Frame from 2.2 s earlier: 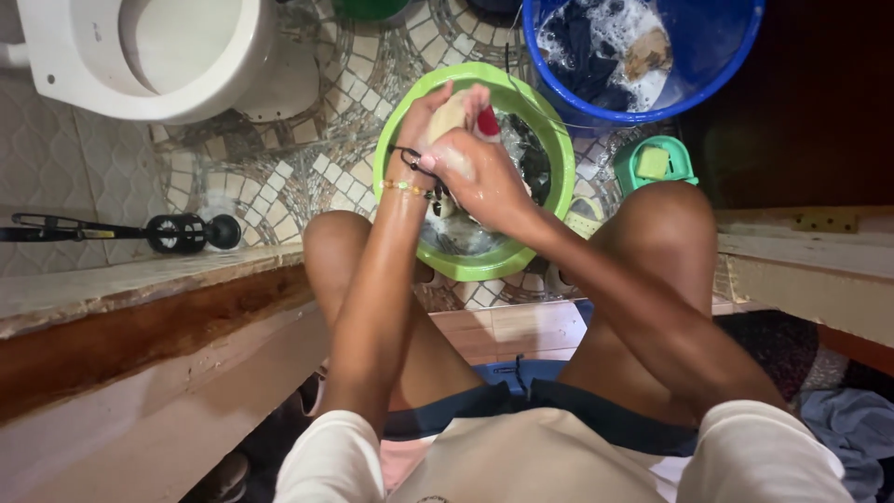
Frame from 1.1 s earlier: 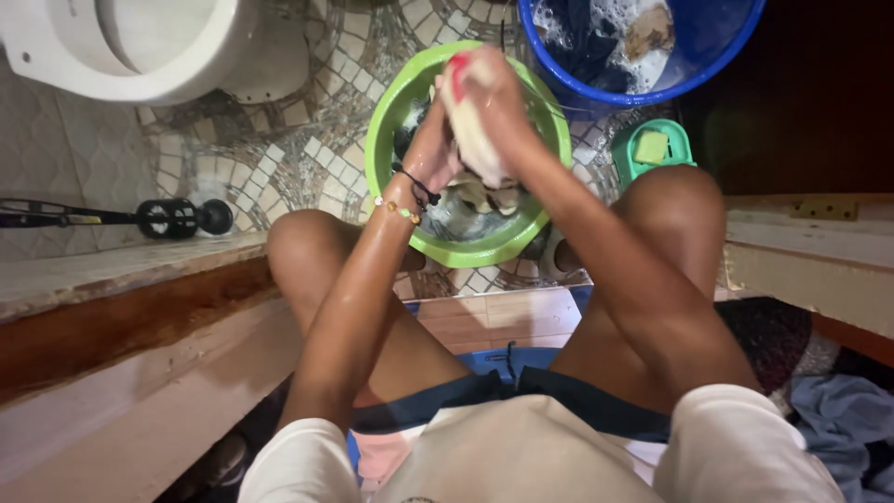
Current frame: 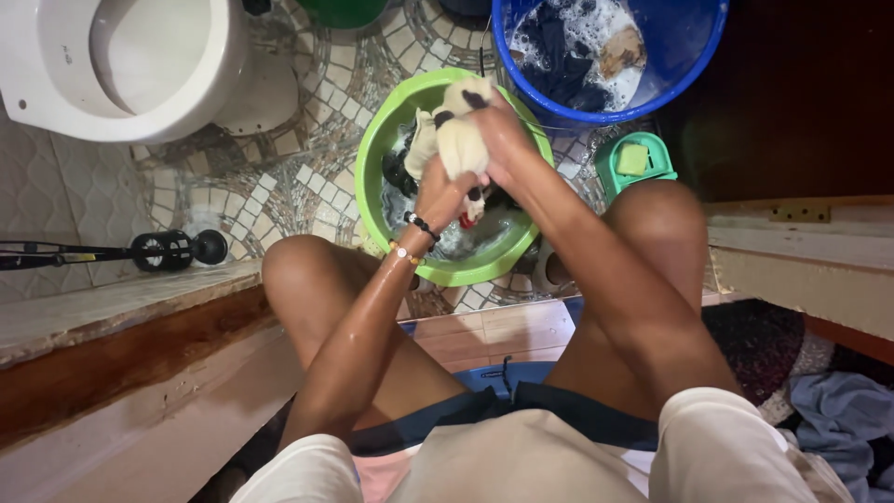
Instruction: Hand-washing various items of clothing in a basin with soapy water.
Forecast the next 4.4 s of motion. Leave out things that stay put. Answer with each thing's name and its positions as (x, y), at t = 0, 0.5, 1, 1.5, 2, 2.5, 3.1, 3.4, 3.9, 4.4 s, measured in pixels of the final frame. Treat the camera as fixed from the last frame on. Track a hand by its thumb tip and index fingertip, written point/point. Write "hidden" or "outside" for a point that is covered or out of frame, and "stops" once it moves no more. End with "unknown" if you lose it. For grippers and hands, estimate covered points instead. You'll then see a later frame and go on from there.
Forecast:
cream garment with black spots and cartoon prints: (458, 144) (442, 141) (442, 144) (459, 146) (464, 146) (457, 155) (416, 159) (407, 157) (437, 147) (453, 172)
left hand: (481, 180)/(477, 168) (426, 95)/(448, 93) (420, 117)/(429, 111) (440, 135)/(442, 115) (460, 119)/(445, 96) (451, 111)/(450, 112) (333, 117)/(345, 110) (305, 98)/(331, 92) (386, 92)/(398, 99) (445, 99)/(454, 121)
right hand: (459, 116)/(449, 99) (400, 157)/(411, 147) (436, 122)/(448, 158) (460, 80)/(463, 79) (441, 102)/(450, 87) (456, 137)/(445, 88) (475, 184)/(466, 157) (486, 149)/(495, 141) (443, 125)/(452, 114) (451, 162)/(435, 147)

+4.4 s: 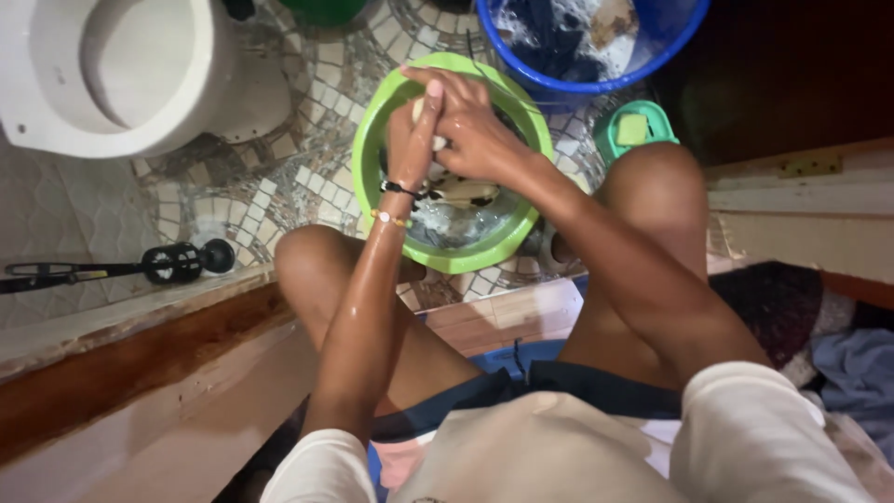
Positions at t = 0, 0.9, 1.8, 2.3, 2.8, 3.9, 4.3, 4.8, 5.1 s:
cream garment with black spots and cartoon prints: (447, 161) (451, 166) (448, 128) (434, 127) (454, 122) (447, 133) (443, 126) (452, 139) (464, 153)
left hand: (434, 87)/(445, 109) (422, 99)/(433, 112) (425, 98)/(467, 92) (389, 71)/(443, 44) (427, 82)/(458, 52) (478, 160)/(472, 139) (392, 64)/(431, 50) (395, 68)/(425, 65) (439, 122)/(471, 107)
right hand: (444, 151)/(427, 136) (435, 149)/(437, 135) (411, 158)/(419, 163) (464, 100)/(427, 95) (478, 81)/(445, 88) (441, 56)/(436, 63) (417, 127)/(417, 91) (452, 88)/(448, 93) (480, 60)/(458, 96)

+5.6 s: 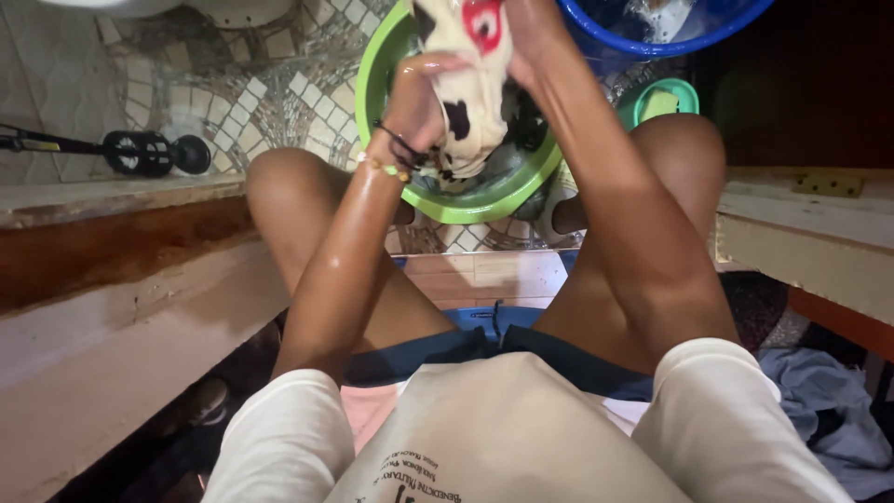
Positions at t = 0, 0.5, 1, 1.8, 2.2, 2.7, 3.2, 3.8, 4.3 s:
cream garment with black spots and cartoon prints: (469, 87) (443, 83) (481, 61) (427, 50) (441, 57) (468, 59) (466, 87) (491, 95) (500, 80)
left hand: (453, 65)/(476, 62) (430, 18)/(450, 23) (498, 65)/(497, 56) outside outside (442, 6)/outside outside outside (544, 80)/(532, 38)
right hand: outside/(477, 3) (438, 116)/(445, 44) (458, 6)/outside (409, 94)/(428, 58) (432, 40)/(445, 54) (450, 18)/outside (434, 41)/outside outside outside

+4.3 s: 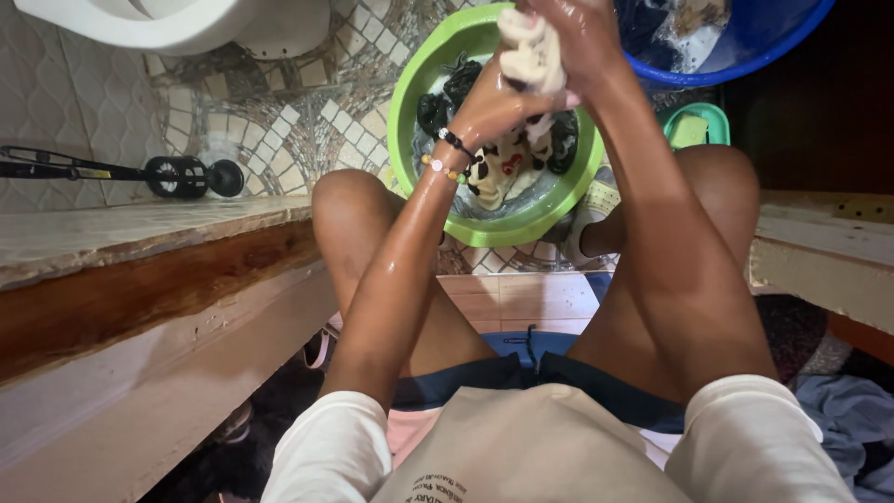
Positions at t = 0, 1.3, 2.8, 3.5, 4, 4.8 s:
cream garment with black spots and cartoon prints: (525, 105) (500, 128) (475, 111) (484, 99) (549, 92) (523, 92)
left hand: (570, 105)/(557, 65) (530, 73)/(522, 61) (505, 34)/(494, 51) (460, 13)/(485, 20) (567, 135)/(559, 90) (546, 109)/(539, 88)
right hand: (528, 0)/(526, 12) (451, 39)/(472, 25) (462, 137)/(463, 97) (469, 109)/(471, 85) (542, 26)/(560, 42) (485, 26)/(507, 31)

